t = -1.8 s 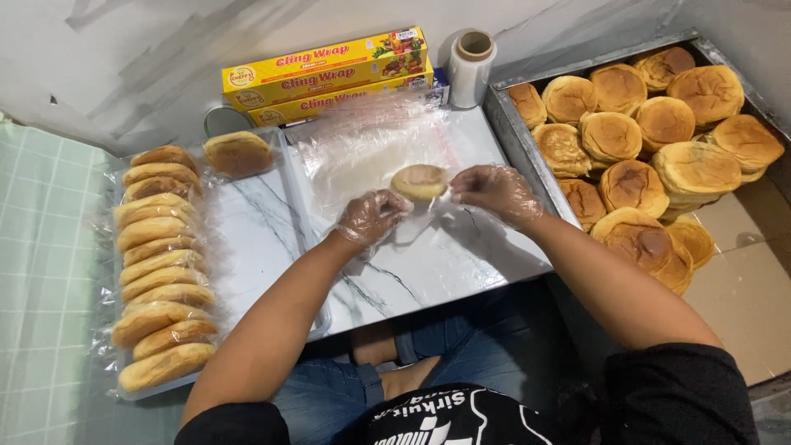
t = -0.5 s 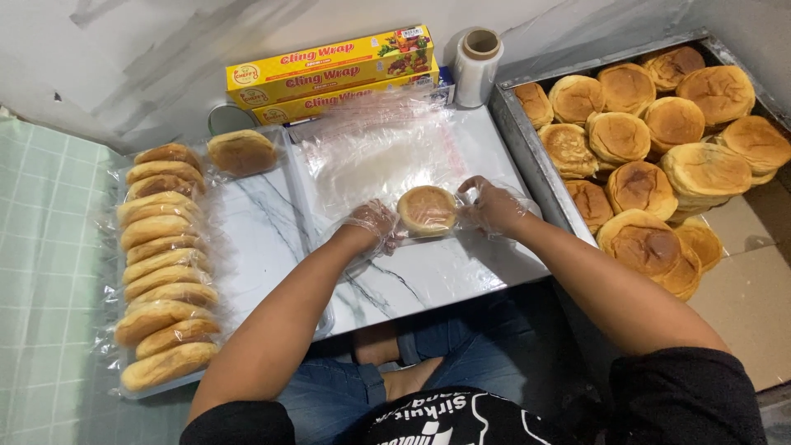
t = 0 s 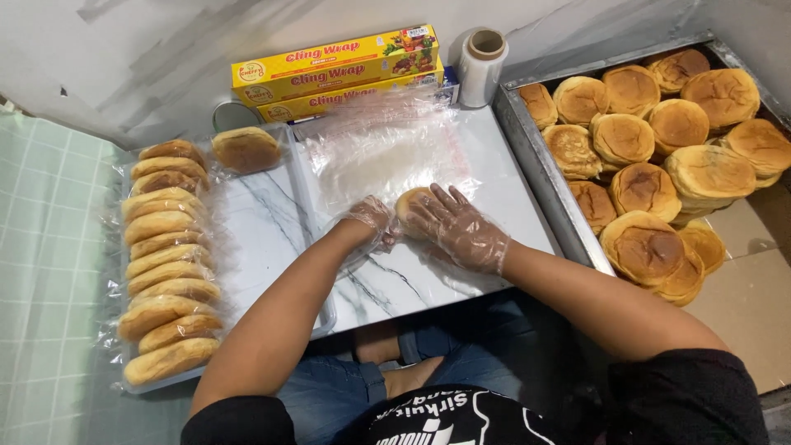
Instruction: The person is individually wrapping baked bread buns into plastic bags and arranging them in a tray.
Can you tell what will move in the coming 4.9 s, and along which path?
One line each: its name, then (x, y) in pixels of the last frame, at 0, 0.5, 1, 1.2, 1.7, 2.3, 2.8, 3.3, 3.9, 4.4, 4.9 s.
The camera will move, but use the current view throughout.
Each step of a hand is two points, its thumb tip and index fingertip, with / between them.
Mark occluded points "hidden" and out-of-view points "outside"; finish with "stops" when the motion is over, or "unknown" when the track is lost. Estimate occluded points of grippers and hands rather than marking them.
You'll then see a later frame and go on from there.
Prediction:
bun in clear plastic bag: (420, 210) (447, 173) (416, 216) (420, 220) (420, 226) (415, 212) (405, 201) (419, 211) (318, 122) (251, 149) (265, 159)
left hand: (399, 226)/(398, 238) (384, 169)/(363, 148) (430, 224)/(428, 203) (426, 231)/(430, 208) (433, 237)/(425, 221) (422, 218)/(415, 204) (422, 203)/(408, 189) (434, 223)/(422, 191) (342, 143)/(312, 114) (262, 164)/(244, 160) (269, 192)/(257, 160)
right hand: (429, 249)/(414, 215) (456, 192)/(450, 179) (426, 244)/(405, 227) (415, 252)/(401, 216) (447, 198)/(450, 182) (471, 175)/(472, 156) (431, 259)/(427, 226) (428, 240)/(425, 193) (445, 209)/(441, 175) (443, 213)/(438, 193) (441, 217)/(435, 200)

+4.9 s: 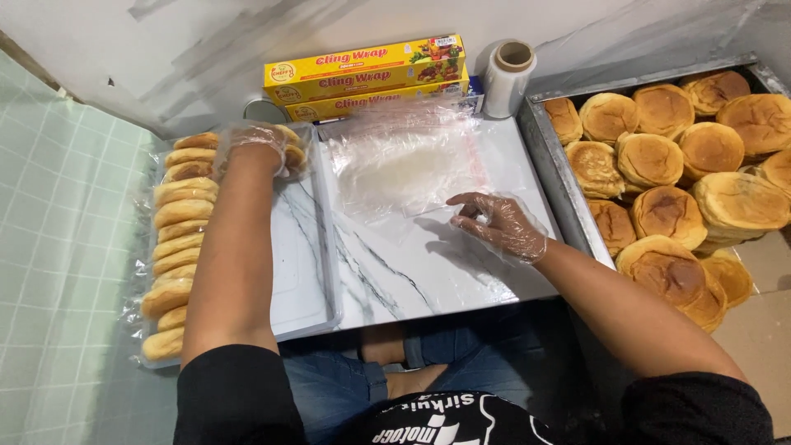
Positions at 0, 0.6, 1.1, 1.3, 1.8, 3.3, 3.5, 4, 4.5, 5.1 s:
clear plastic bag: hidden hidden (406, 170) (406, 170) (406, 170) (406, 170) (407, 173) (417, 180) (434, 213) (435, 224)
left hand: (286, 185)/(277, 153) (269, 152)/(269, 143) (422, 258)/(427, 213) (417, 259)/(420, 214) (402, 209)/(404, 187) (399, 190)/(388, 204) (403, 193)/(393, 200) (424, 198)/(410, 208) (422, 203)/(420, 201) (420, 204)/(416, 204)
right hand: (450, 222)/(445, 205) (450, 219)/(445, 205) (455, 226)/(450, 209) (454, 235)/(444, 221) (455, 234)/(449, 222) (445, 222)/(441, 216) (452, 221)/(450, 214) (443, 224)/(442, 183) (464, 199)/(462, 194) (468, 198)/(469, 195)

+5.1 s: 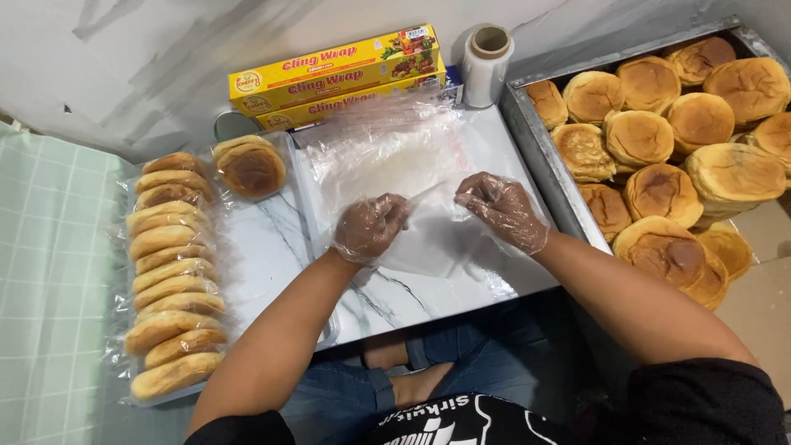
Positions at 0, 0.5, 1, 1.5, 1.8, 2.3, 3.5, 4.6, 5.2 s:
left hand: (409, 208)/(405, 208) (389, 197)/(388, 195) (388, 187)/(394, 195) (395, 199)/(393, 197) (407, 220)/(404, 215) (403, 212)/(403, 218) (407, 214)/(408, 217) (398, 207)/(400, 208) (406, 220)/(411, 214)
right hand: (458, 197)/(459, 194) (468, 176)/(464, 173) (462, 182)/(460, 179) (461, 194)/(464, 177) (451, 192)/(457, 188) (454, 210)/(455, 186) (452, 203)/(451, 204) (469, 175)/(501, 159) (447, 217)/(434, 194)

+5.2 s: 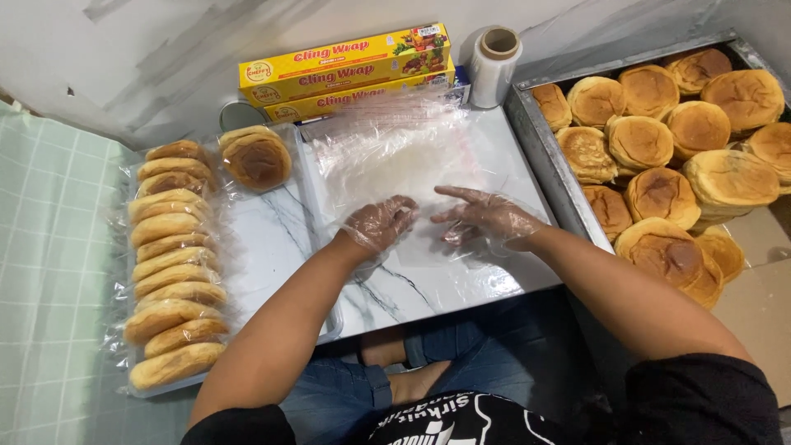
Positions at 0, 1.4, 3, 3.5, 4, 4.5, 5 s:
clear plastic bag: (430, 216) (422, 213) (430, 194) (427, 187) (425, 186) (424, 182) (436, 201)
round golden bun: (721, 255) (721, 255) (721, 255) (622, 242) (531, 230) (446, 218) (456, 198)
left hand: (412, 215)/(416, 209) (424, 223)/(428, 216) (406, 203)/(417, 182) (403, 198)/(415, 179) (396, 193)/(406, 172) (404, 190)/(413, 168) (428, 224)/(445, 202)
right hand: (453, 212)/(440, 190) (445, 240)/(412, 231) unknown

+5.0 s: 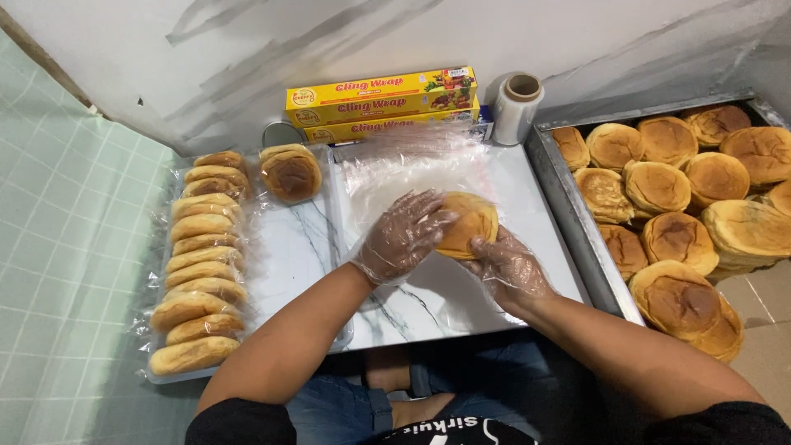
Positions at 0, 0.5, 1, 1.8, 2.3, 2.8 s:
round golden bun: (465, 225) (456, 212) (454, 221) (446, 231) (441, 231) (433, 235)
left hand: (435, 246)/(452, 226) (454, 291)/(478, 256) (391, 190)/(372, 166) (429, 233)/(427, 210) (428, 236)/(430, 218) (439, 231)/(436, 217)
right hand: (473, 243)/(468, 222) (467, 241)/(462, 214) (467, 232)/(463, 199) (470, 233)/(469, 206) (473, 233)/(474, 210) (483, 228)/(481, 201)

